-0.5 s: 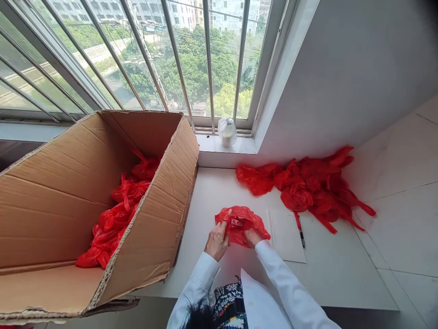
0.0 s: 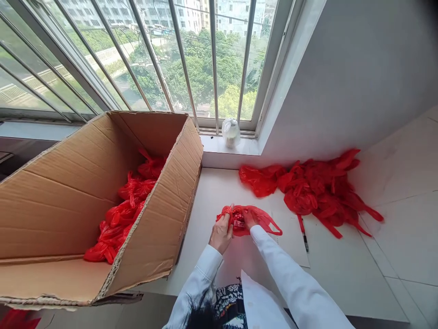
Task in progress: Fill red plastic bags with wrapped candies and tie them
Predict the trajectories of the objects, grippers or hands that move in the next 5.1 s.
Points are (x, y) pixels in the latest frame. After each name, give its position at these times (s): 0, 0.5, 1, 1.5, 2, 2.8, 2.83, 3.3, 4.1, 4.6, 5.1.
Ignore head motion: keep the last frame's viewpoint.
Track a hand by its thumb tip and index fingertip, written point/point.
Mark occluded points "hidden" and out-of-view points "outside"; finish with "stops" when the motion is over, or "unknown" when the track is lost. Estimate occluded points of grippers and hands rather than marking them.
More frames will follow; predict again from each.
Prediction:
red plastic bag of candies: (244, 220) (248, 224) (261, 248) stops
dark red candy with cream label: hidden (249, 217) (265, 221) (277, 224) (285, 238) (263, 243) (263, 243) (269, 254) (268, 254) (264, 257) (264, 240)
left hand: (230, 226)/(234, 205) (229, 222)/(235, 221) (244, 226)/(239, 217) (270, 232)/(265, 225) (275, 243)/(268, 225) (272, 247)/(262, 223) (274, 249)/(261, 220) (294, 275)/(285, 241) (292, 264)/(284, 245) (291, 281)/(275, 232) (267, 240)/(258, 232)

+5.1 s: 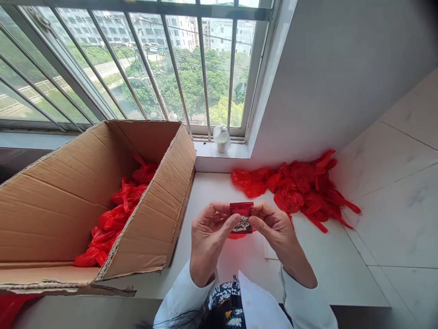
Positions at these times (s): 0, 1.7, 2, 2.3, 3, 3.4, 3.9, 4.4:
red plastic bag of candies: (237, 236) (236, 222) (236, 218) (234, 219) (247, 231) stops
red candy with gold print: hidden hidden hidden hidden (245, 210) (248, 215) (255, 215) (259, 218)
left hand: (241, 216)/(236, 212) (218, 217)/(224, 213) (214, 217)/(224, 211) (212, 215)/(221, 208) (247, 211)/(246, 212) (253, 221)/(243, 206) (254, 220)/(254, 209) (256, 213)/(245, 204)
right hand: (252, 218)/(246, 217) (235, 221)/(234, 224) unknown

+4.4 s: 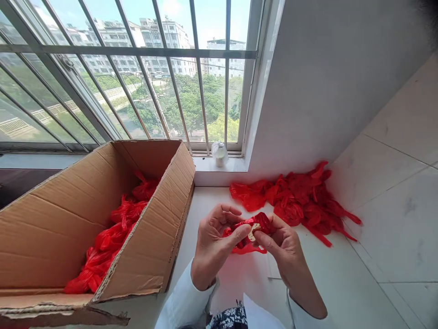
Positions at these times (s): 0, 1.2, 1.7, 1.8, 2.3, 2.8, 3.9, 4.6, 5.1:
red candy with gold print: (254, 229) (268, 223) (264, 224) (263, 226) (251, 237) (252, 236) (250, 230) (247, 228) (244, 228)
left hand: (250, 225)/(240, 216) (263, 213)/(264, 220) (254, 219)/(253, 226) (252, 222)/(251, 229) (249, 228)/(248, 230) (244, 223)/(244, 230) (251, 227)/(247, 220) (247, 225)/(243, 221) (247, 233)/(245, 225)
right hand: (255, 232)/(254, 229) (276, 218)/(273, 224) (269, 219)/(270, 223) (269, 219)/(269, 224) (256, 234)/(255, 232) (258, 230)/(257, 232) (254, 225)/(253, 228) (249, 225)/(249, 227) (251, 230)/(250, 226)

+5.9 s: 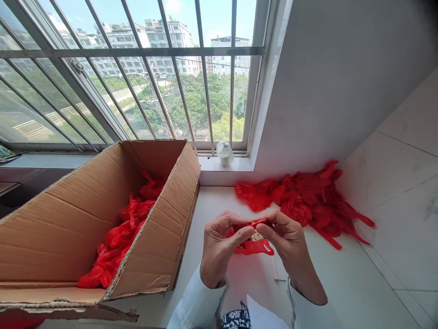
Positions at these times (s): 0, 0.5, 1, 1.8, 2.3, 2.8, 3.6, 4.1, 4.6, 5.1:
red plastic bag of candies: (252, 248) (238, 237) (242, 239) (239, 241) (221, 277) (216, 273) (236, 267) (241, 267) (235, 261) (233, 273)
red candy with gold print: (254, 228) (248, 244) hidden hidden hidden hidden hidden hidden hidden hidden
left hand: (254, 226)/(253, 224) (222, 232)/(224, 228) (221, 233)/(226, 229) (213, 239)/(214, 241) (208, 267)/(212, 263) (197, 287)/(196, 292) (238, 252)/(238, 265) (240, 255)/(244, 261) (233, 272)/(237, 276) (230, 266)/(234, 268)
right hand: (258, 226)/(253, 224) (249, 239)/(250, 245) (241, 245)/(237, 247) (262, 234)/(262, 231) (241, 248)/(238, 241) (243, 258)/(240, 261) (237, 254)/(228, 245) (241, 248)/(240, 250) (247, 258)/(243, 261) (237, 263)/(228, 263)

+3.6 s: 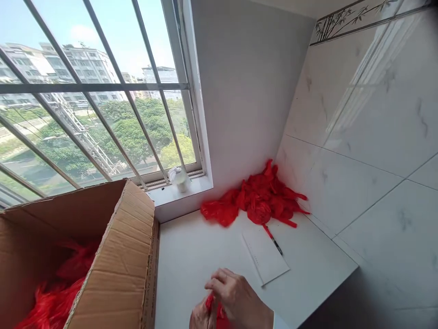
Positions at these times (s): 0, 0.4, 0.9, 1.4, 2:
red plastic bag of candies: (219, 313) (224, 310) (217, 306) (220, 323) outside
left hand: (218, 293)/(223, 309) (220, 295)/(227, 299) (219, 322)/(224, 323) (215, 316)/(221, 315) outside
right hand: (216, 296)/(205, 291) (220, 285)/(219, 289) (229, 293)/(226, 299) (222, 307)/(212, 314) (244, 287)/(238, 288)

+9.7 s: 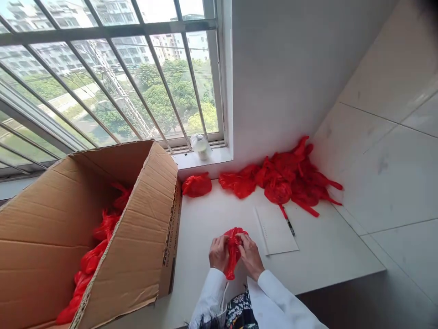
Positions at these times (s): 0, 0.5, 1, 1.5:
left hand: (225, 244)/(230, 241) (220, 259)/(227, 253) (229, 254)/(231, 252) (213, 254)/(218, 250)
right hand: (241, 246)/(234, 237) (237, 252)/(232, 248) (239, 252)/(238, 253) (254, 249)/(253, 250)

